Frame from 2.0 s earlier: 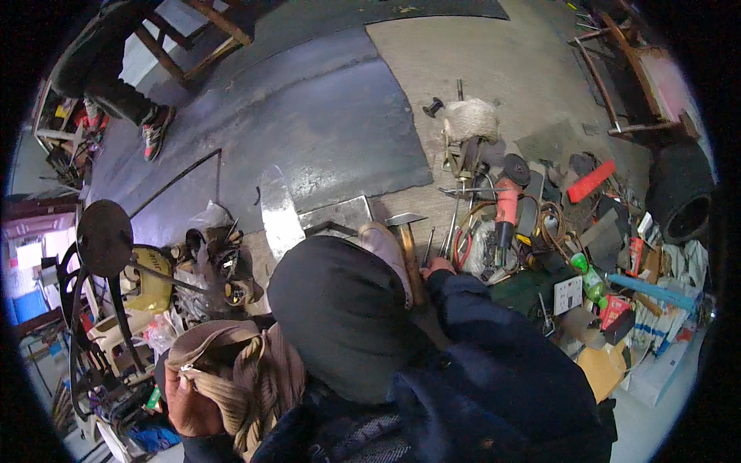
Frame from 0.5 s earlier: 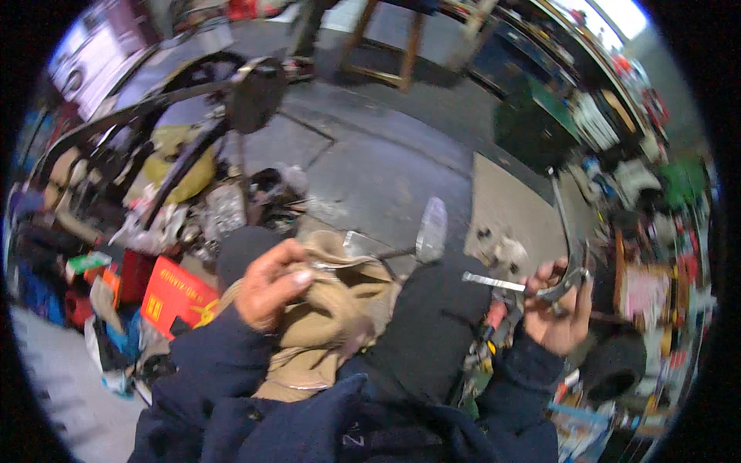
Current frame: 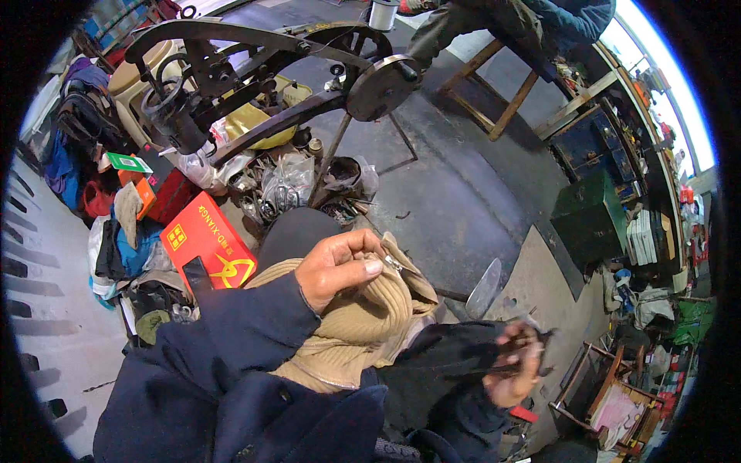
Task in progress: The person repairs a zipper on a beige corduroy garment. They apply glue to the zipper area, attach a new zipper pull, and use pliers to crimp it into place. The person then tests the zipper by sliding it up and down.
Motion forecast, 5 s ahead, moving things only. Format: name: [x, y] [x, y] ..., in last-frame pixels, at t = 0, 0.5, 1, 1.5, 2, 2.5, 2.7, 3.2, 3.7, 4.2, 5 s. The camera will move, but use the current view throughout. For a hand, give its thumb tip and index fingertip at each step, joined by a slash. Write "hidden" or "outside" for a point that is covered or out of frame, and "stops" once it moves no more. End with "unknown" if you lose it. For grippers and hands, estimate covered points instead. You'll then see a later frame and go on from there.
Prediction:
beige ribbed zippered garment: [353, 318] [361, 316] [369, 315] [368, 332] [369, 338] [367, 340] [366, 339] [356, 347] [364, 345] [366, 340] [367, 336]
metal pincer pliers: [521, 353] [524, 291] [422, 301] [409, 315] [410, 311] [407, 310] [410, 308] [411, 312] [414, 309] [410, 309] [407, 303]
left hand: [379, 262]/[384, 258] [380, 259]/[382, 257] [385, 256]/[387, 252] [400, 283]/[397, 277] [399, 284]/[395, 275] [395, 287]/[400, 274] [390, 287]/[396, 273] [391, 290]/[402, 267] [403, 288]/[409, 271] [409, 277]/[393, 284] [405, 274]/[396, 280]
right hand: [535, 349]/[520, 327] [529, 296]/[508, 283] [429, 331]/[413, 308] [419, 348]/[400, 312] [424, 343]/[405, 313] [426, 339]/[406, 309] [425, 339]/[407, 309] [425, 342]/[412, 315] [428, 339]/[413, 314] [426, 338]/[410, 313] [417, 337]/[408, 311]

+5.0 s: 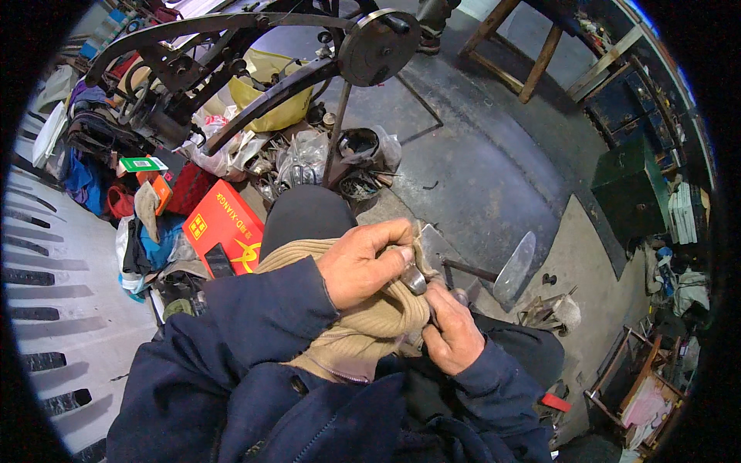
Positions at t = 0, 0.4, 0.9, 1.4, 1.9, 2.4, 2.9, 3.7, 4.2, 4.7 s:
beige ribbed zippered garment: [365, 326] [363, 323] [362, 322] [358, 323] [357, 325] [357, 326] [359, 320] [359, 291] [362, 304] [359, 323]
metal pincer pliers: [419, 287] [416, 285] [411, 287] [408, 289] [406, 290] [404, 289] [394, 282] [457, 359] hidden hidden
left hand: [410, 255]/[401, 261] [405, 255]/[397, 256] [404, 257]/[401, 258] [403, 260]/[398, 262] [400, 262]/[396, 261] [401, 261]/[395, 260] [392, 252]/[383, 257] [317, 201]/[347, 189] [344, 237]/[355, 242] [372, 255]/[369, 263]
right hand: [431, 326]/[419, 297] [425, 325]/[417, 299] [423, 318]/[411, 294] [418, 317]/[407, 295] [413, 316]/[407, 302] [414, 317]/[405, 297] [412, 314]/[401, 290] [457, 357]/[458, 349] [472, 326]/[475, 321] [526, 305]/[533, 298]

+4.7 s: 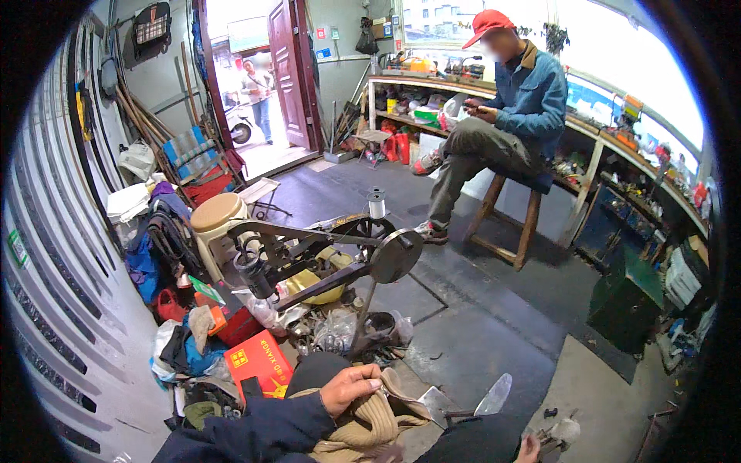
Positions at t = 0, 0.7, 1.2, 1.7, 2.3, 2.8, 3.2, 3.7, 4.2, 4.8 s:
beige ribbed zippered garment: [368, 422] [291, 420] [363, 395] [352, 429] [394, 446] [381, 440] [374, 435] [356, 429] [354, 415] [395, 378]
left hand: [380, 382]/[379, 388] [320, 367]/[331, 356] [344, 436]/[352, 412] [370, 398]/[373, 377] [424, 407]/[445, 393] [417, 397]/[437, 386] [409, 385]/[426, 375] [401, 378]/[416, 371] [419, 347]/[437, 340] [380, 442]/[406, 429]
right hand: [520, 433]/[527, 427] [344, 410]/[363, 382] [405, 365]/[403, 360] [404, 381]/[391, 377] [450, 405]/[439, 398] [452, 393]/[435, 392] [435, 371]/[433, 381] [433, 357]/[428, 367] [450, 340]/[446, 350] [455, 323]/[448, 335]

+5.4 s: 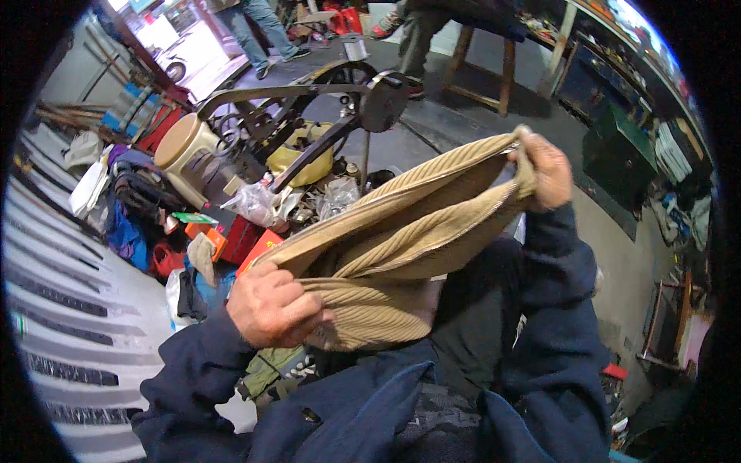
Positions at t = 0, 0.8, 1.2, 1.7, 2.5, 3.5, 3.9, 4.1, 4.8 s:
beige ribbed zippered garment: [382, 243] [215, 210] [460, 302] [470, 308] [496, 300] [529, 319] [513, 318] [506, 321] [507, 327]

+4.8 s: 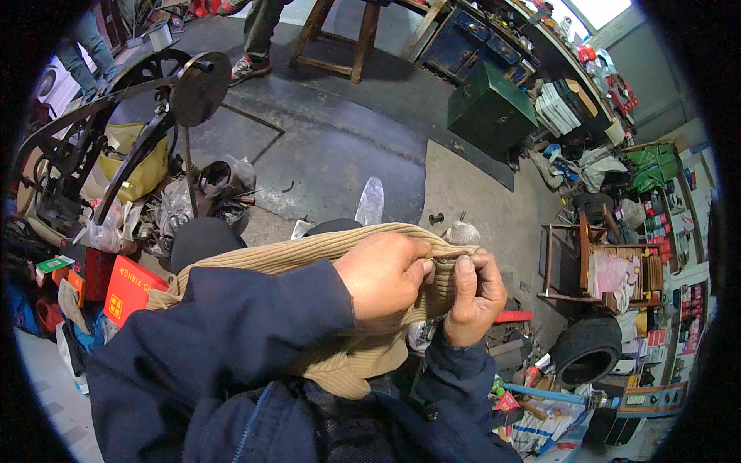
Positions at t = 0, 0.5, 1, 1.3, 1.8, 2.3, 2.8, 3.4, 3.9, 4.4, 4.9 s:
beige ribbed zippered garment: [353, 336] [356, 336] [362, 321] [336, 316] [322, 315] [353, 311] [361, 322] [366, 310] [320, 313] [297, 331] [277, 324]
left hand: [431, 263]/[418, 270] [426, 264]/[404, 269] [388, 261]/[374, 259] [278, 264]/[272, 263] [163, 312]/[157, 315] [349, 265]/[354, 242] [413, 256]/[404, 261] [358, 273]/[374, 249] [258, 303]/[273, 280] [211, 326]/[217, 328] [205, 217]/[208, 213]
right hand: [462, 259]/[460, 272] [432, 265]/[439, 272] [500, 280]/[497, 291] [527, 268]/[514, 270] [487, 251]/[474, 248] [461, 261]/[458, 245] [436, 265]/[441, 245] [476, 259]/[483, 240] [479, 252]/[478, 235] [441, 256]/[444, 237] [403, 247]/[403, 233]

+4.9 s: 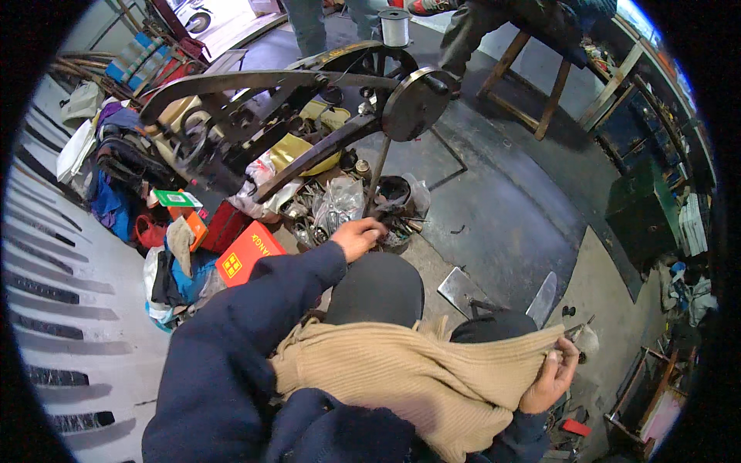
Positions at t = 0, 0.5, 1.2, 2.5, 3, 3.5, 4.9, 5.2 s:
beige ribbed zippered garment: [411, 373] [432, 370] [461, 364] [509, 383] [513, 394] [500, 407] [464, 400] [464, 403]
small yellowish-brown wax lump: hidden hidden hidden [496, 388] [499, 389] [517, 390] [528, 385] hidden
left hand: [377, 235]/[380, 231] [393, 229]/[387, 210] [372, 209]/[364, 197] [532, 345]/[554, 321] [543, 348]/[540, 335] [537, 343]/[542, 340] [517, 365]/[528, 349] [511, 381]/[510, 378]
right hand: [554, 355]/[559, 341] [556, 358]/[558, 351] [547, 362]/[549, 353] [489, 390]/[496, 376] [490, 397]/[498, 381] [514, 395]/[522, 377] [511, 375]/[518, 375] [524, 379]/[521, 380]

